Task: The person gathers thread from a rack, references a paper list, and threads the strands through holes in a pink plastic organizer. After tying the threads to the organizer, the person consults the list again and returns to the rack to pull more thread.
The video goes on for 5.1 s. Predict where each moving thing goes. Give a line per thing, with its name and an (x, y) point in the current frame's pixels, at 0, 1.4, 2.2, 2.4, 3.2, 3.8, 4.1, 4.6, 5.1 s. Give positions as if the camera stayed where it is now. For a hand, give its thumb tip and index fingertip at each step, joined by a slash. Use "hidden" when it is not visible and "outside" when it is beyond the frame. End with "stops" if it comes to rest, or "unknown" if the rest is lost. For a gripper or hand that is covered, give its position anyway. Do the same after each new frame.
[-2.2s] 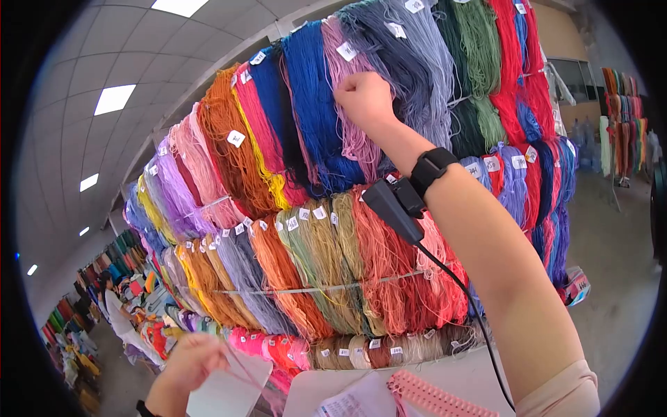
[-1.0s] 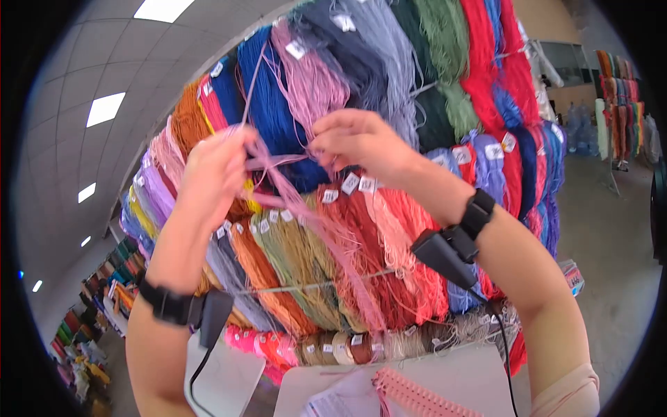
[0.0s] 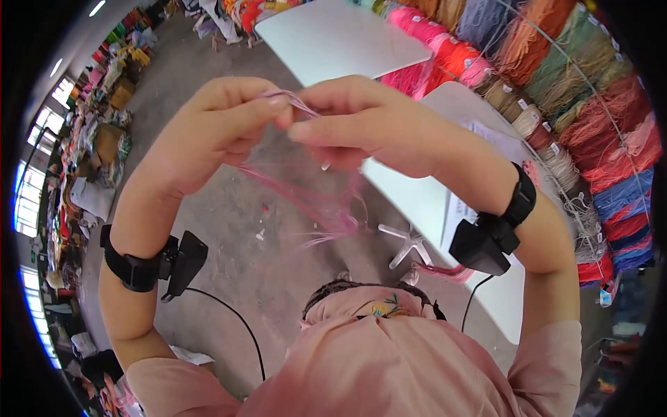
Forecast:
pink thread strands: (297, 193) (277, 228) (495, 196) (609, 246) (566, 250) (568, 250) (570, 254) (569, 255) (559, 262)
pink plastic thread organizer: (532, 172) (532, 172) (532, 172) (532, 172) (535, 267) (536, 290) (531, 294) (530, 293) (527, 289)
left hand: (285, 106)/(287, 129) (244, 180)/(262, 184) (360, 201)/(368, 203) (436, 209)/(442, 211) (536, 231)/(531, 233) (534, 242)/(535, 246) (536, 241)/(537, 246) (538, 241)/(537, 245) (525, 229)/(522, 231)
right hand: (306, 131)/(299, 140) (265, 178)/(278, 185) (642, 198)/(639, 198) (652, 263)/(651, 256) (537, 259)/(537, 254) (541, 254)/(547, 244) (537, 259)/(545, 244) stops

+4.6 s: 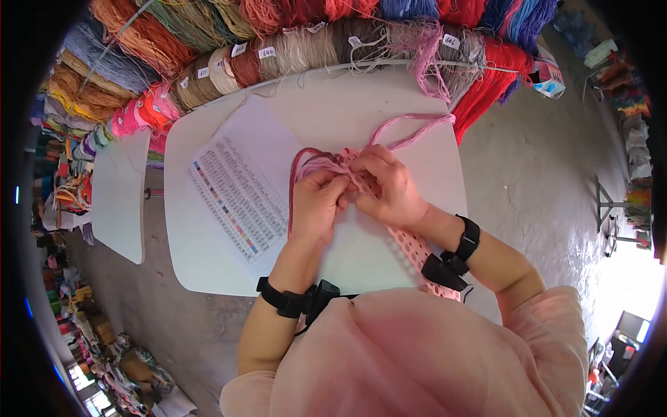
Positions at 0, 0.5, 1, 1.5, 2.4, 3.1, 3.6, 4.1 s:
pink thread strands: (422, 122) (415, 144) (394, 139) (269, 266) (297, 249) (306, 236) stops
pink plastic thread organizer: (401, 231) (392, 232) (387, 236) (383, 234) (385, 228) (383, 233) (383, 230) (379, 228)
printed paper color list: (248, 188) (248, 188) (248, 188) (248, 188) (248, 188) (224, 209) (238, 201) (225, 202)
left hand: (344, 177)/(349, 179) (307, 195)/(314, 193) (331, 216)/(334, 210) (175, 330)/(183, 334) (317, 179)/(313, 176) (216, 243)/(211, 229) (222, 211)/(209, 192) (220, 211)/(211, 188)
right hand: (365, 193)/(356, 168) (356, 199)/(346, 173) (353, 198)/(336, 176) (345, 209)/(330, 190) (365, 205)/(359, 176) (360, 208)/(343, 186) stops

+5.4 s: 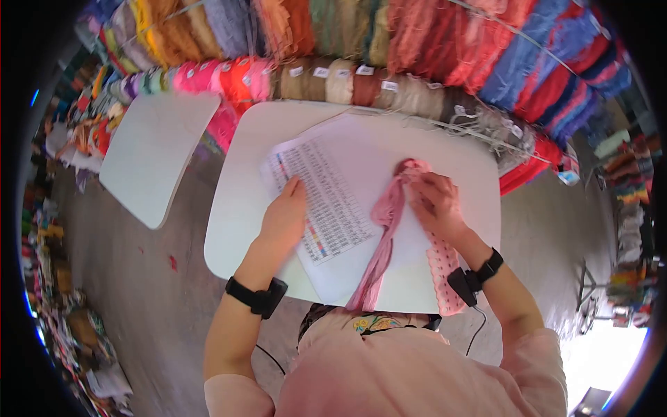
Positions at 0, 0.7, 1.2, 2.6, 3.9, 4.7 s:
printed paper color list: (333, 203) (450, 159) stops
gray thread strands: hidden hidden hidden (504, 143) (520, 150) (511, 146)
left hand: (297, 210)/(298, 183) (349, 210)/(346, 189) (508, 174)/(510, 167) (512, 144)/(510, 144) (518, 137)/(517, 141) (511, 136)/(510, 138)
right hand: (420, 206)/(417, 187) (525, 186)/(522, 183) (516, 149)/(512, 143) (509, 144)/(508, 142) (522, 156)/(519, 153) (512, 151)/(509, 149)

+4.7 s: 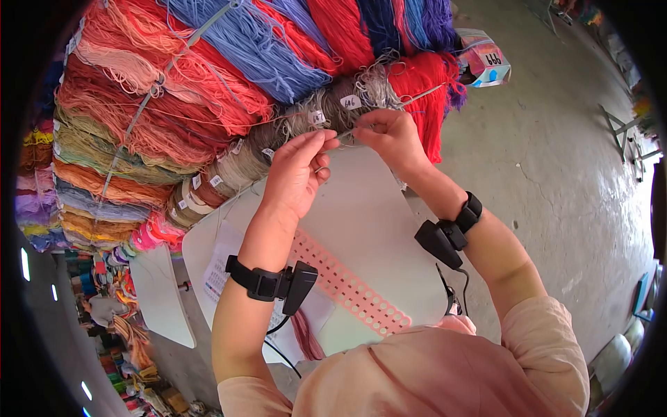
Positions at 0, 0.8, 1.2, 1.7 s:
pink plastic thread organizer: (342, 287) (342, 287) (342, 287) (346, 264)
gray thread strands: (346, 133) (342, 142) (305, 144) (220, 267)
left hand: (320, 136)/(330, 132) (328, 141)/(335, 143) (275, 151)/(289, 154) (169, 368)/(170, 365)
right hand: (358, 133)/(359, 128) (357, 167)/(345, 155) (320, 253)/(306, 247) (288, 306)/(265, 295)

